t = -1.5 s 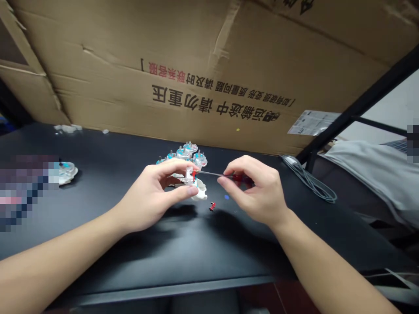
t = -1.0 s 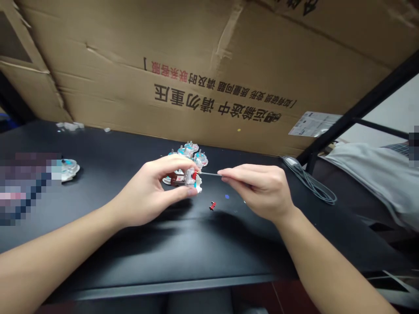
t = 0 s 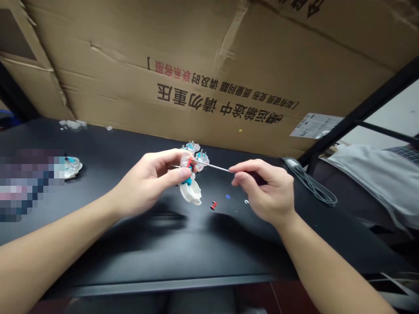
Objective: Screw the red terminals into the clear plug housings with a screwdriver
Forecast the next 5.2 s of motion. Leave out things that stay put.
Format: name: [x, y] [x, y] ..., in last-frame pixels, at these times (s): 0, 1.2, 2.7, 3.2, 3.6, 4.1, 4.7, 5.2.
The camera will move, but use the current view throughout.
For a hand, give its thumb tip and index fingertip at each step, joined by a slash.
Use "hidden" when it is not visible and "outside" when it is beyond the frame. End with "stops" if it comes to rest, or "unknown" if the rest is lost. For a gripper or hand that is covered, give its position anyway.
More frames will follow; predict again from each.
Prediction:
red-handled screwdriver: [232, 171] [220, 179] [229, 206] [234, 177] [231, 180] [231, 179] [230, 179] [235, 177]
clear plug housing with white cover: [188, 176] [191, 176] [214, 205] [208, 196] [202, 194] [201, 194] [198, 189] [194, 177]
left hand: [193, 169]/[203, 164] [200, 179]/[206, 169] [222, 201]/[233, 199] [211, 183]/[220, 180] [200, 173]/[213, 173] [201, 174]/[212, 174] [202, 175]/[209, 171] [199, 172]/[204, 165]
right hand: [234, 172]/[231, 173] [218, 183]/[213, 185] [218, 193]/[213, 189] [237, 181]/[228, 187] [228, 177]/[233, 190] [227, 177]/[232, 190] [227, 176]/[232, 191] [231, 178]/[237, 182]

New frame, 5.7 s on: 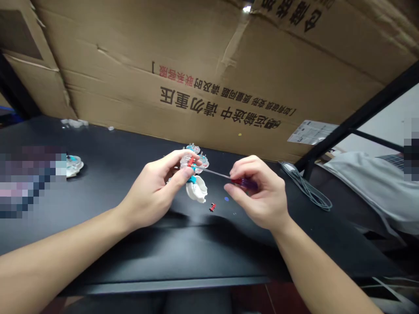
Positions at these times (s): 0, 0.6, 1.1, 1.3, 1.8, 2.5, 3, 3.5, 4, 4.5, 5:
red-handled screwdriver: [231, 179] [233, 178] [237, 182] [237, 184] [235, 186] [236, 182] [234, 183] [235, 182] [235, 183] [236, 182] [233, 187]
clear plug housing with white cover: [192, 174] [189, 170] [189, 174] [189, 173] [193, 183] [196, 179] [197, 181] [198, 180] [199, 181] [199, 184] [196, 187]
left hand: [195, 168]/[202, 161] [198, 176]/[200, 160] [199, 189]/[202, 169] [199, 188]/[202, 169] [199, 196]/[207, 181] [200, 198]/[206, 173] [202, 197]/[207, 173] [204, 196]/[208, 176] [205, 196]/[210, 175] [204, 197]/[207, 180] [199, 200]/[208, 184]
right hand: [227, 183]/[230, 182] [233, 178]/[231, 180] [234, 186]/[245, 175] [231, 188]/[243, 174] [234, 180]/[235, 187] [235, 183]/[235, 187] [232, 184]/[232, 189] [234, 183]/[233, 190] [234, 182]/[234, 190] [235, 183]/[233, 188] [226, 188]/[226, 192]

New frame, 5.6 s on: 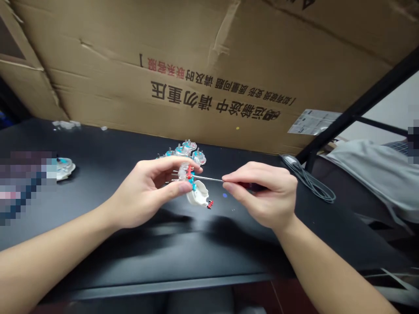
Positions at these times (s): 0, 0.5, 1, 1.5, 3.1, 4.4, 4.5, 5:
red-handled screwdriver: [228, 181] [227, 182] [227, 182] [225, 186] [207, 202] [206, 197] [206, 193] [221, 182]
clear plug housing with white cover: [191, 182] [190, 188] [189, 187] [187, 184] [158, 176] stops
clear plug housing with white cover: [64, 168] [64, 168] [64, 168] [64, 168] hidden [123, 157] [121, 157] [189, 163]
left hand: [197, 183]/[200, 171] [195, 180]/[201, 175] [195, 180]/[200, 179] [192, 187]/[191, 188] unknown
right hand: [226, 181]/[223, 185] [227, 182]/[223, 186] [228, 182]/[223, 187] [227, 187]/[222, 193] [207, 208]/[205, 210] [203, 205]/[200, 199] [202, 203]/[200, 196] [209, 185]/[203, 172]

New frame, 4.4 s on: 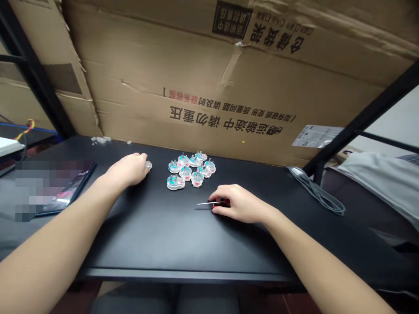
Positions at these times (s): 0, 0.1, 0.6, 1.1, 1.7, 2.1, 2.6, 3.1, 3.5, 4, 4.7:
red-handled screwdriver: [216, 202] [216, 198] [230, 188] [220, 196] [219, 200] [235, 177] [236, 174] [236, 187] [236, 185] [243, 181] [239, 181]
clear plug housing with white cover: [147, 166] [145, 165] [206, 171] [189, 164] [196, 167] [208, 183] [216, 193] [214, 195] [214, 196] [221, 187] [219, 188]
small red terminal: [219, 205] [219, 205] [219, 205] [219, 205] [221, 194] [223, 187] [221, 179] [218, 185] [221, 184] [226, 183] [223, 187]
left hand: [147, 168]/[147, 160] [147, 165]/[146, 162] [215, 175]/[216, 170] [198, 161]/[195, 155] [203, 167]/[202, 162] [214, 191]/[214, 183] [221, 206]/[223, 192] [221, 210]/[221, 197] [221, 209]/[224, 196] [225, 201]/[228, 183] [225, 203]/[224, 183]
right hand: [214, 209]/[211, 204] [213, 207]/[211, 201] [219, 190]/[215, 179] [217, 201]/[214, 201] [218, 206]/[217, 207] [222, 184]/[223, 181] [223, 178]/[220, 175] [220, 187]/[216, 186] [222, 186]/[220, 187] [224, 184]/[223, 184] [222, 185]/[220, 188]

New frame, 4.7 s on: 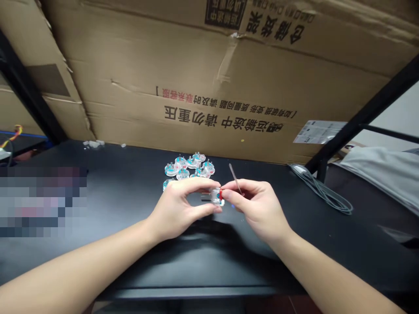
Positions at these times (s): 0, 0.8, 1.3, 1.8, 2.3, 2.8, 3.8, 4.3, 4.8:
red-handled screwdriver: [238, 186] [233, 189] [234, 188] [233, 182] [230, 182] [231, 183] [237, 186] [244, 180] [242, 181]
clear plug housing with white cover: [217, 197] [217, 199] [220, 202] [220, 198] [209, 185] [208, 187] [202, 190] [200, 187] [201, 187]
small red terminal: [221, 194] [222, 198] [224, 200] [224, 194] [208, 178] [208, 180] [207, 188] [206, 181] [206, 180]
left hand: [224, 211]/[223, 189] [224, 211]/[225, 194] [228, 216]/[227, 196] [227, 212]/[230, 192] [214, 189]/[213, 174] [214, 190]/[214, 177] [210, 202]/[208, 192] [209, 193]/[210, 185] [209, 191]/[212, 183]
right hand: [220, 192]/[218, 194] [221, 190]/[222, 199] [223, 189]/[226, 201] [231, 183]/[225, 196] [229, 184]/[223, 186] [230, 184]/[227, 190] [235, 188]/[236, 192] [241, 184]/[245, 182] [239, 182]/[237, 184]

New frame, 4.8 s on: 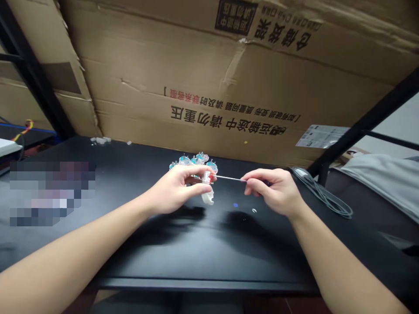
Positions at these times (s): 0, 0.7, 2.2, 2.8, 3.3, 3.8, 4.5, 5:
red-handled screwdriver: [246, 181] [256, 181] [249, 176] [256, 182] [251, 180] [244, 180] [248, 200] [237, 217]
clear plug housing with white cover: [207, 184] [214, 185] [206, 182] [207, 185] [212, 188] [213, 188] [210, 189] [215, 208]
small red terminal: [212, 177] [217, 179] [211, 173] [212, 176] [214, 177] [218, 182] [210, 176] [219, 192]
left hand: [215, 188]/[217, 181] [221, 190]/[222, 183] [213, 176]/[215, 182] [214, 184]/[215, 187] [217, 181]/[219, 185] [218, 191]/[223, 184] [215, 181]/[220, 176] [222, 198]/[226, 199]
right hand: [244, 181]/[241, 183] [252, 181]/[254, 184] [245, 179]/[250, 175] [252, 184]/[256, 180] [251, 184]/[245, 184] [244, 180]/[234, 177] [228, 180]/[225, 178] [227, 199]/[218, 197]

